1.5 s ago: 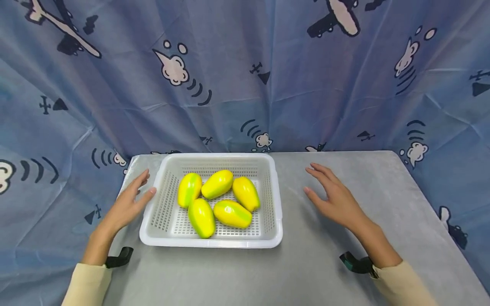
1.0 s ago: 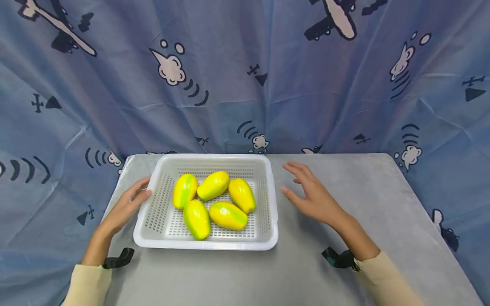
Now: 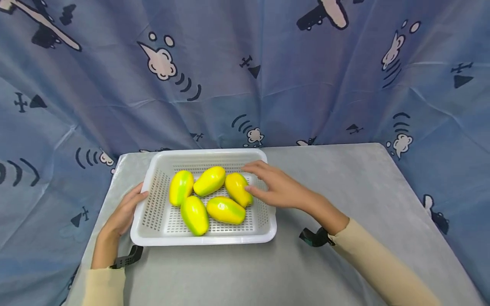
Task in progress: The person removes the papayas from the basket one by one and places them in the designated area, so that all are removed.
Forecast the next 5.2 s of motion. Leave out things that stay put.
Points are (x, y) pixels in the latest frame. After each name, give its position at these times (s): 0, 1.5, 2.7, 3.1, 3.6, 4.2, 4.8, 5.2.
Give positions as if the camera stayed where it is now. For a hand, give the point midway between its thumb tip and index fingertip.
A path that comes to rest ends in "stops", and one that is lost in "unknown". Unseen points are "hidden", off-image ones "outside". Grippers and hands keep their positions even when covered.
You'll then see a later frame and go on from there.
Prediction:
yellow-green papaya: (226, 211) (225, 211) (222, 205) (222, 198) (237, 188) (260, 173) (284, 172) (287, 179)
right hand: (251, 180) (222, 210) (222, 204) (224, 196) (241, 184) (269, 167) (294, 164) (298, 171)

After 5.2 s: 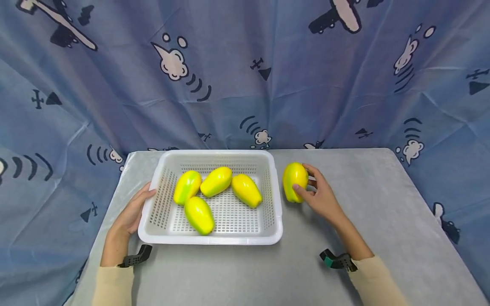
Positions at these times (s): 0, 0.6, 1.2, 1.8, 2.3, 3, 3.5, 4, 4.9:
right hand: (306, 174) (301, 180) (301, 179) (303, 177) (295, 171) (278, 168) (258, 170) (249, 173) (241, 187)

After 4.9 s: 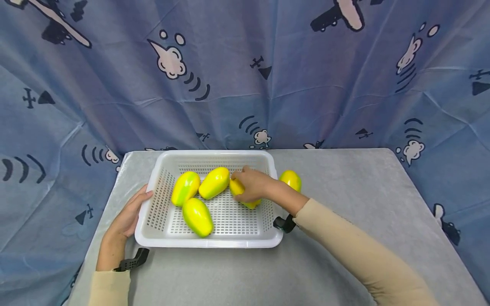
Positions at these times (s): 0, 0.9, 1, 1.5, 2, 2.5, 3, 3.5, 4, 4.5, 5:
yellow-green papaya: (245, 192) (244, 194) (244, 194) (243, 190) (247, 178) (259, 172) (280, 169) (302, 173) (310, 178) (314, 185) (315, 191)
right hand: (241, 188) (242, 189) (242, 189) (244, 184) (253, 172) (267, 165) (289, 162) (313, 165) (319, 171) (325, 178) (325, 183)

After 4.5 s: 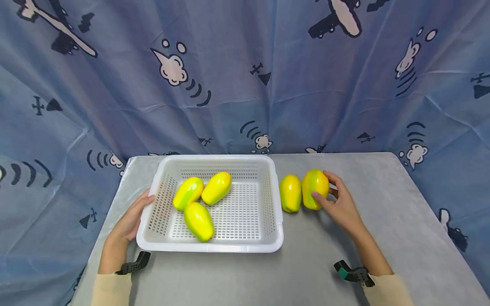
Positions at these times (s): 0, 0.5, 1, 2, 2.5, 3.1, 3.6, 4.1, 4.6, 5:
right hand: (326, 182) (327, 187) (323, 186) (326, 183) (324, 181) (314, 178) (292, 177) (276, 178) (262, 180) (249, 183)

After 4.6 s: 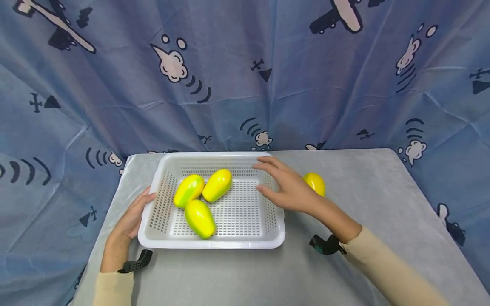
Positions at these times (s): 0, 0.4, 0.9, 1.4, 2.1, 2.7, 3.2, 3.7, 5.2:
yellow-green papaya: (217, 185) (217, 185) (217, 185) (217, 185) (216, 188) (217, 190) (218, 192) (220, 191) (237, 175)
right hand: (263, 177) (250, 180) (239, 179) (228, 184) (219, 189) (222, 191) (224, 192) (226, 192) (243, 175)

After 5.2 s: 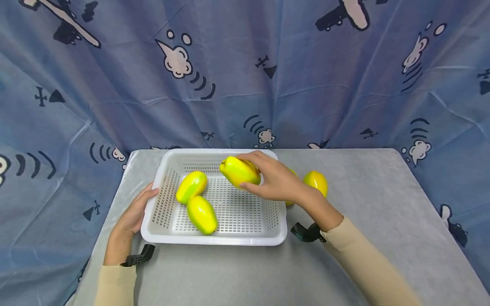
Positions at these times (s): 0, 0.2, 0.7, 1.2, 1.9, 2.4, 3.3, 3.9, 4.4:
yellow-green papaya: (240, 173) (245, 172) (257, 170) (271, 170) (298, 174) (318, 175) (344, 186) (343, 190) (339, 192)
right hand: (246, 172) (252, 170) (264, 168) (280, 168) (308, 170) (327, 171) (355, 182) (352, 185) (346, 186)

